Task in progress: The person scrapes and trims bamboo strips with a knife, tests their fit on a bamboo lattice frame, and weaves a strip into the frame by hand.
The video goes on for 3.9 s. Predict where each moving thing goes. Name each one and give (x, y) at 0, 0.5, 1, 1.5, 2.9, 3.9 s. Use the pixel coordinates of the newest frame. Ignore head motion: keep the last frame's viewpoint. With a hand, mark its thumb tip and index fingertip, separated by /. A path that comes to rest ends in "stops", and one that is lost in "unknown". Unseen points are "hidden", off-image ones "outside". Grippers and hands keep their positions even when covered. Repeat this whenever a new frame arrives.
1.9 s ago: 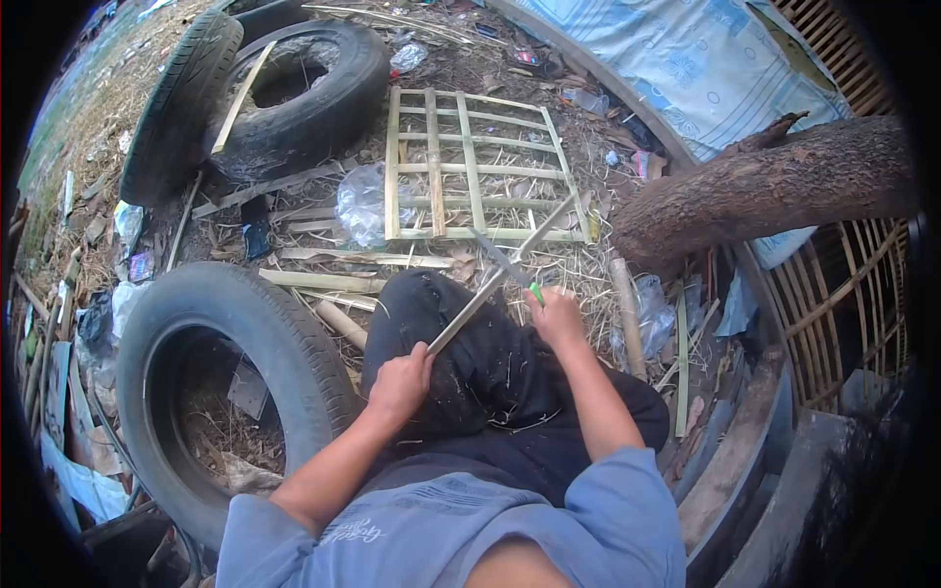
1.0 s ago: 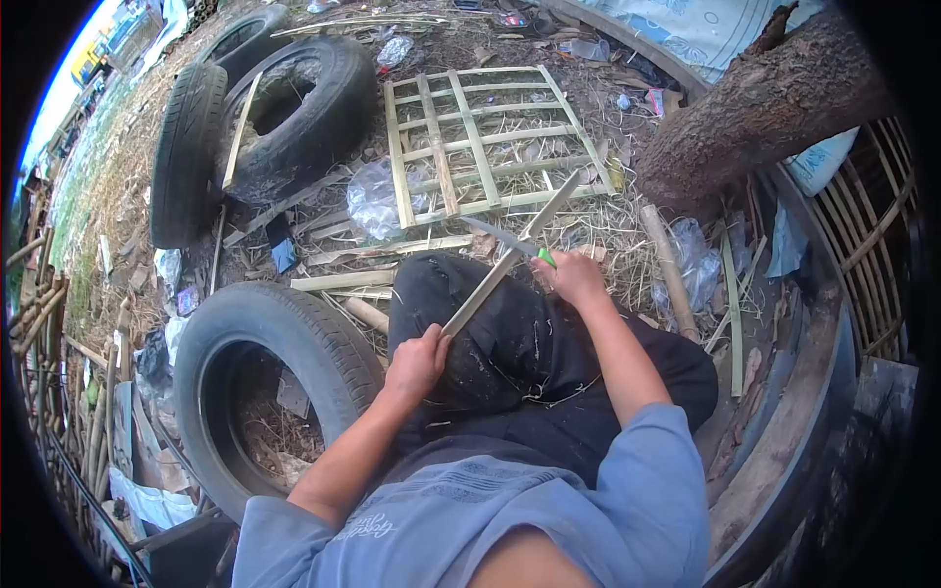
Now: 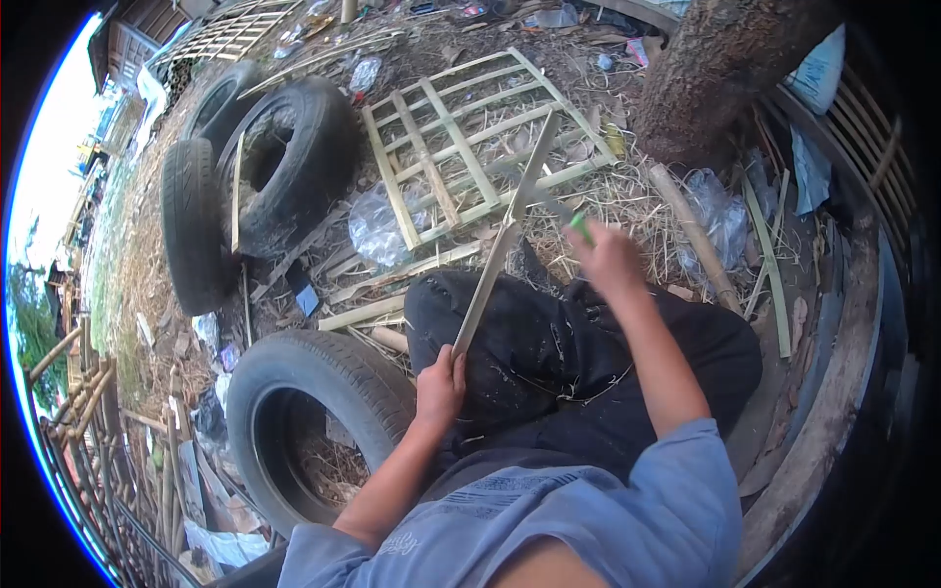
green-handled knife: (554, 204) (529, 238) (520, 255) (522, 246) (518, 251) (468, 313)
split bamboo strip with a node: (509, 229) (531, 251) (526, 235) (521, 247) (527, 244) (496, 247)
right hand: (567, 229)/(583, 237) (573, 237)/(589, 240) (553, 269)/(567, 273) (545, 266)/(566, 266) (558, 255)/(578, 256) (491, 326)/(519, 324)

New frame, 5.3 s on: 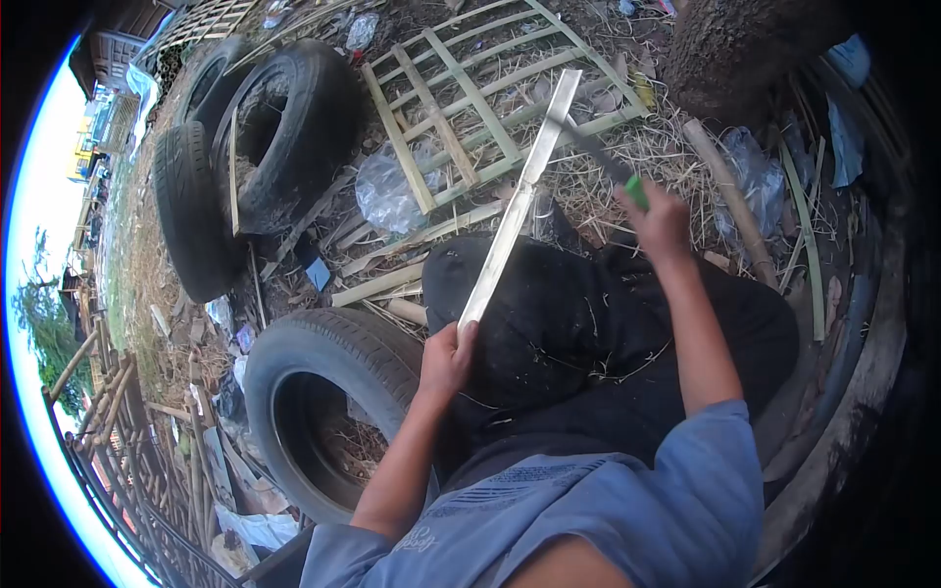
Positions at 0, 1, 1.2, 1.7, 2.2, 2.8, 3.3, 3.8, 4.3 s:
green-handled knife: (610, 163) (594, 169) (613, 178) (748, 152) (670, 232) (579, 342) (641, 308) (670, 265) (584, 336)
split bamboo strip with a node: (520, 200) (546, 212) (557, 214) (516, 188) (569, 171) (656, 209) (665, 225) (669, 248) (665, 266)
left hand: (471, 323)/(469, 334) (481, 327)/(462, 344) (483, 330)/(462, 346) (469, 322)/(466, 340) (515, 327)/(517, 335) (585, 378)/(569, 357) (588, 390)/(578, 374) (562, 398)/(553, 374) (554, 391)/(531, 376)
right hand: (619, 187)/(639, 195) (571, 207)/(571, 228) (585, 212)/(585, 234) (717, 173)/(718, 192) (648, 275)/(653, 275) (622, 347)/(650, 338) (664, 335)/(666, 330) (677, 330)/(667, 364) (632, 353)/(621, 378)

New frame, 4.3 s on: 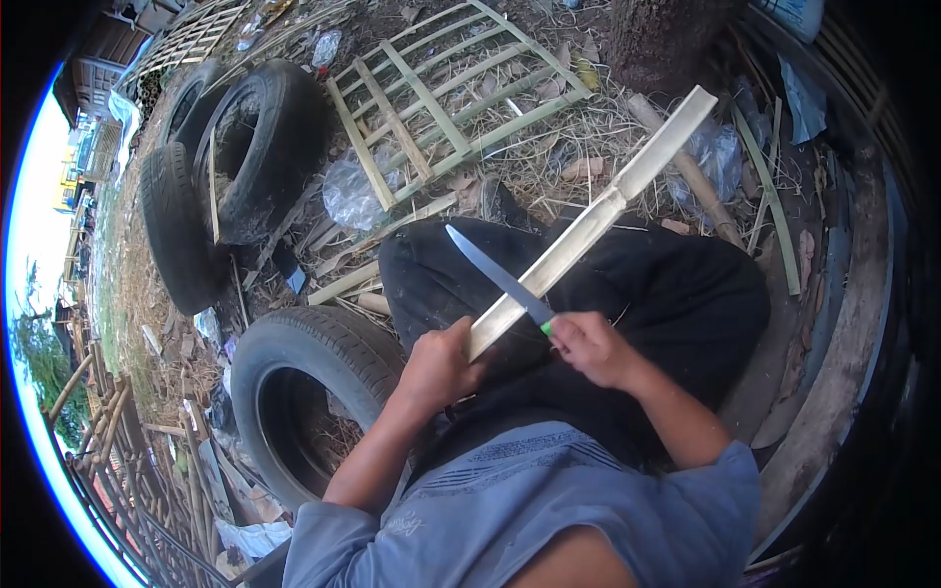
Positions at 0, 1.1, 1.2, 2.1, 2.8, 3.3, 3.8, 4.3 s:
green-handled knife: (518, 293) (536, 294) (592, 268) (596, 258) (622, 299) (453, 232) (483, 186) (480, 204)
split bamboo strip with a node: (595, 220) (591, 209) (594, 209) (507, 206) (482, 276) (479, 214) (469, 215) (480, 208)
left hand: (498, 352)/(475, 339) (515, 355)/(483, 337) (515, 358)/(483, 340) (536, 321)/(533, 296) (356, 259)/(348, 245) (410, 320)/(407, 331) (421, 315)/(416, 328) (426, 316)/(420, 327)
right hand: (566, 304)/(563, 334) (568, 318)/(565, 351) (582, 307)/(575, 340) (553, 330)/(577, 322) (627, 309)/(625, 293) (486, 251)/(502, 248) (522, 183)/(540, 182) (516, 211)/(536, 216)

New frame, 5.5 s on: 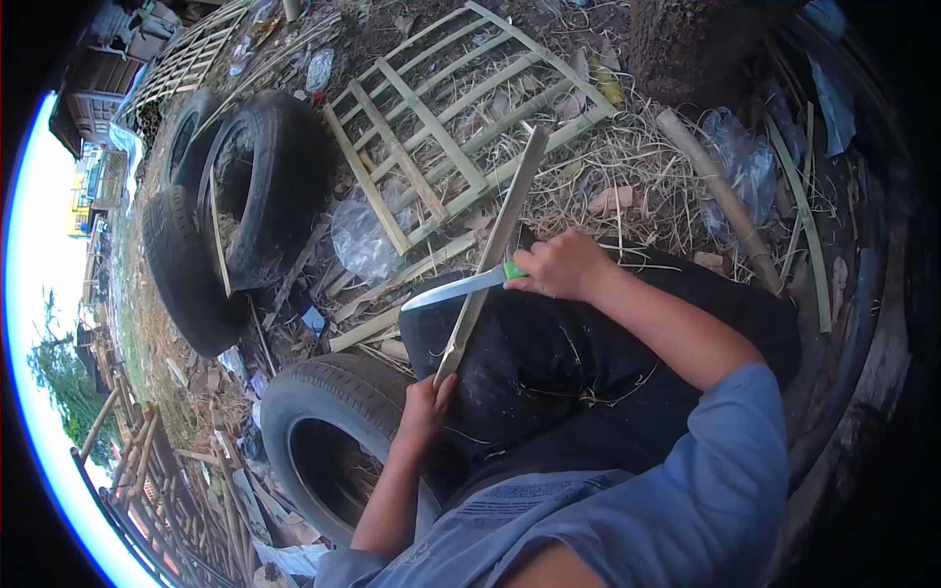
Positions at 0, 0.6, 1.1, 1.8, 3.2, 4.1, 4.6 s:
green-handled knife: (473, 284) (559, 180) (524, 210) (475, 251) (515, 245) (564, 94) (459, 273)
split bamboo strip with a node: (494, 254) (489, 254) (486, 251) (484, 256) (486, 247) (475, 238) (463, 248)
right hand: (519, 268)/(545, 249) (572, 202)/(587, 195) (570, 224)/(575, 245) (505, 258)/(531, 241) (529, 249)/(553, 250) (574, 110)/(589, 123) (504, 246)/(520, 233)

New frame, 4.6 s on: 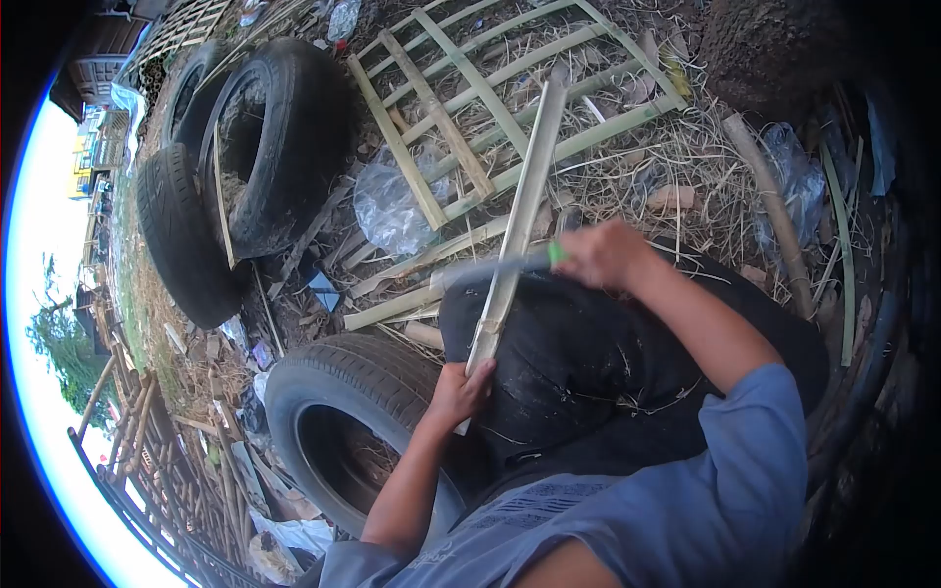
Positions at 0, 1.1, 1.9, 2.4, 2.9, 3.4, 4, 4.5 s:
green-handled knife: (515, 265) (551, 211) (598, 139) (584, 167) (602, 150) (601, 145) (552, 233) (518, 325)
split bamboo strip with a node: (518, 234) (535, 238) (553, 235) (553, 238) (555, 245) (556, 245) (553, 247) (565, 245)
left hand: (493, 362)/(485, 392) (495, 377)/(488, 387) stops
right hand: (572, 240)/(587, 227) (594, 231)/(608, 228) (635, 176)/(642, 191) (618, 212)/(627, 225) (627, 198)/(636, 215) (627, 193)/(634, 209) (586, 272)/(599, 280) (555, 341)/(574, 342)

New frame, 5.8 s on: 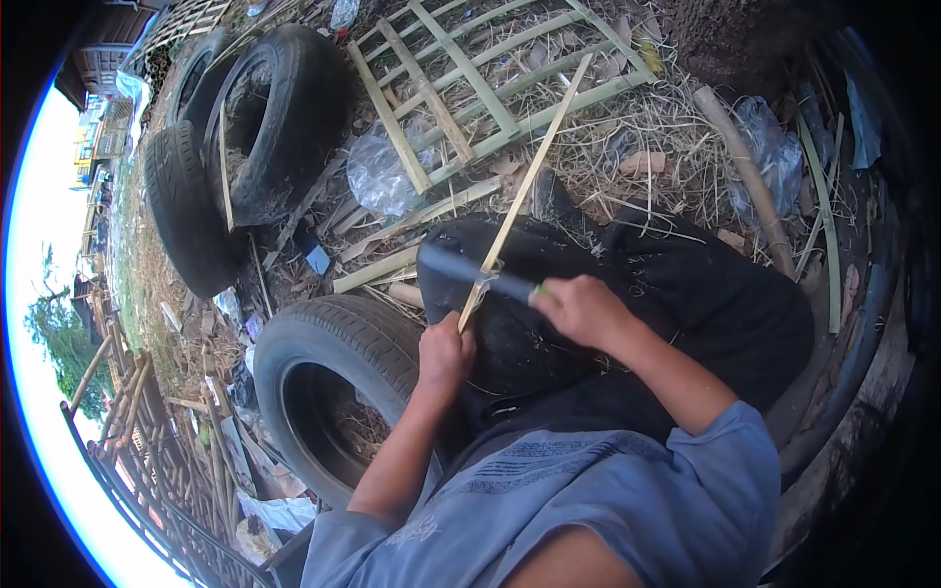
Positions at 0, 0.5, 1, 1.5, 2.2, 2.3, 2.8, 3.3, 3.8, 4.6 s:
green-handled knife: (497, 281) (527, 235) (540, 131) (571, 86) (602, 68) (602, 48) (620, 44) (610, 42) (605, 42) (762, 186)
split bamboo strip with a node: (523, 193) (524, 190) (523, 198) (524, 199) (532, 197) (535, 189) (541, 190) (542, 192) (542, 193) (603, 271)
left hand: (465, 323)/(459, 330) (466, 319)/(460, 333) (466, 311)/(456, 331) (469, 311)/(460, 328) (468, 326)/(459, 330) (467, 327)/(459, 331) (466, 332)/(459, 332) (464, 332)/(458, 333) (464, 332)/(458, 332) (489, 366)/(474, 374)
right hand: (535, 294)/(551, 303) (563, 256)/(560, 265) (571, 159)/(585, 179) (592, 112)/(607, 135) (627, 100)/(636, 121) (632, 82)/(642, 102) (648, 80)/(646, 109) (636, 79)/(635, 112) (634, 78)/(633, 112) (772, 232)/(757, 266)

